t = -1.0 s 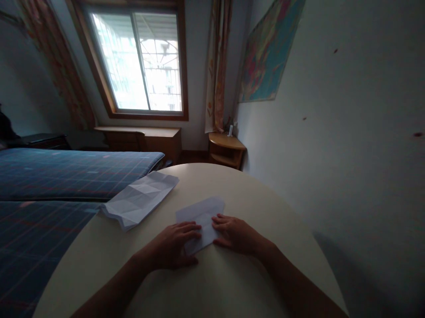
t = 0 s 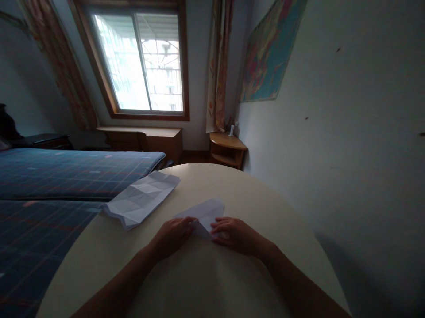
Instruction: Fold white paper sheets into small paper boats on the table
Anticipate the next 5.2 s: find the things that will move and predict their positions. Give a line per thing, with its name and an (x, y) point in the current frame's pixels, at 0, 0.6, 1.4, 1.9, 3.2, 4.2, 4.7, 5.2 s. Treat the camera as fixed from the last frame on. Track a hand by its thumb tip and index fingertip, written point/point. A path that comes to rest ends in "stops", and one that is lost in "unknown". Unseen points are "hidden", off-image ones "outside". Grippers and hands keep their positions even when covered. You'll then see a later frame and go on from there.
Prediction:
small folded white paper: (203, 218) (205, 220) (205, 216) (202, 221) (206, 236) (206, 234) (202, 238) (205, 233)
left hand: (191, 228)/(197, 222) (193, 229)/(199, 215) (199, 235)/(201, 221) (198, 236)/(190, 215) (193, 235)/(200, 223) (198, 241)/(206, 229) (195, 238)/(205, 232) (199, 254)/(207, 238)
right hand: (215, 242)/(209, 235) (215, 245)/(201, 226) (205, 246)/(201, 221) (204, 257)/(199, 226) (202, 263)/(197, 241) (204, 249)/(210, 220) (205, 264)/(203, 223) (212, 252)/(206, 235)

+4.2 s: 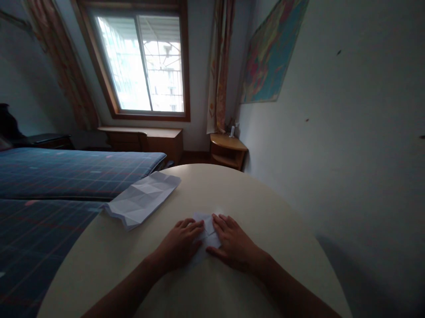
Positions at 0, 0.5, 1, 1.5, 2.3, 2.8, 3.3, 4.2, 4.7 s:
small folded white paper: (207, 235) (203, 239) (206, 234) (209, 228) (212, 236) (211, 226) (210, 223) (202, 240) (202, 247)
left hand: (199, 242)/(207, 230) (196, 239)/(206, 233) (200, 255)/(208, 239) (196, 244)/(203, 243) (191, 236)/(207, 233) (189, 235)/(205, 226) (200, 235)/(208, 221) (199, 238)/(198, 218) (199, 242)/(208, 228)
right hand: (205, 250)/(211, 221) (206, 265)/(204, 224) (213, 253)/(207, 236) (225, 238)/(219, 241) (223, 228)/(216, 222) (201, 250)/(202, 225) (206, 240)/(209, 219) (215, 242)/(207, 238) (222, 232)/(210, 226)

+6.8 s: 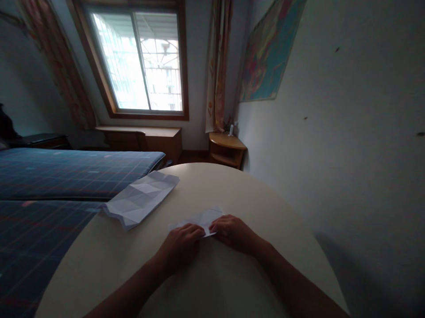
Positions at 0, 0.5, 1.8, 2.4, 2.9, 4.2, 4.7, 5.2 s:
small folded white paper: (203, 223) (206, 217) (208, 227) (209, 224) (211, 223) (215, 223) stops
left hand: (195, 242)/(205, 240) (194, 221)/(193, 224) (189, 227)/(187, 227) (189, 229)/(195, 227) (202, 243)/(202, 226) stops
right hand: (216, 234)/(211, 237) (222, 219)/(219, 219) (224, 220)/(220, 212) (208, 235)/(205, 218) (209, 236)/(204, 219) (230, 219)/(235, 210) stops

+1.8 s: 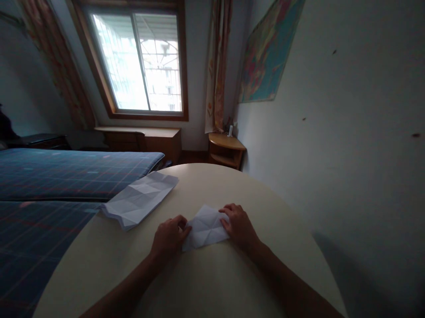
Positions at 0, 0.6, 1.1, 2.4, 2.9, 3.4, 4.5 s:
small folded white paper: (207, 227) (208, 225) (209, 224) (214, 223) (214, 223) (214, 223) (210, 221)
left hand: (188, 228)/(186, 228) (188, 229)/(194, 227) (200, 243)/(201, 226) (199, 243)/(200, 227) (198, 243)/(200, 227) (199, 243)/(200, 227) (198, 238)/(200, 226)
right hand: (223, 221)/(218, 212) (207, 235)/(204, 219) (207, 237)/(202, 219) (228, 219)/(234, 210) (229, 220)/(233, 209) (229, 216)/(234, 209) (213, 227)/(219, 217)

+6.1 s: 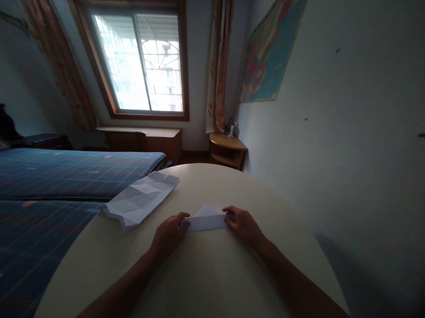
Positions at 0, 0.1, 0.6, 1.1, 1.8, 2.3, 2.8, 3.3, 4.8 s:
small folded white paper: (207, 218) (207, 219) (209, 217) (208, 217) (209, 216) (207, 216) (206, 214) (207, 213) (202, 207)
left hand: (186, 222)/(188, 217) (186, 223)/(188, 216) (188, 230)/(204, 226) (191, 236)/(205, 229) (195, 234)/(204, 228) (194, 230)/(202, 227) (192, 228)/(199, 225) (190, 226)/(197, 222) (186, 216)/(187, 215)
right hand: (227, 219)/(222, 212) (227, 219)/(222, 211) (229, 218)/(220, 214) (208, 239)/(211, 218) (218, 231)/(218, 213) (221, 225)/(215, 215) (222, 222)/(215, 214) (228, 215)/(221, 211) (222, 213)/(217, 205)

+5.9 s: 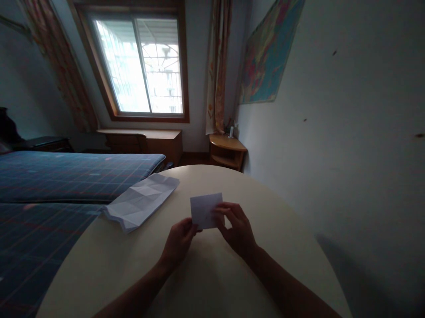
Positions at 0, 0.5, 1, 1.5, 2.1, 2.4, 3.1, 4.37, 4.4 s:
small folded white paper: (206, 210) (214, 223) (210, 234) (208, 233) (211, 232) (213, 233) (214, 233) (212, 228) (212, 228)
left hand: (200, 224)/(201, 225) (199, 225)/(201, 224) (197, 232)/(200, 226) (200, 240)/(213, 235) (204, 244)/(213, 236) (203, 244)/(215, 234) (201, 240)/(210, 233) stops
right hand: (217, 217)/(214, 211) (221, 207)/(221, 211) (213, 221)/(212, 211) (205, 238)/(203, 219) (212, 233)/(204, 218) (211, 227)/(204, 215) (213, 238)/(214, 219) (205, 259)/(212, 231) (205, 260)/(211, 232)

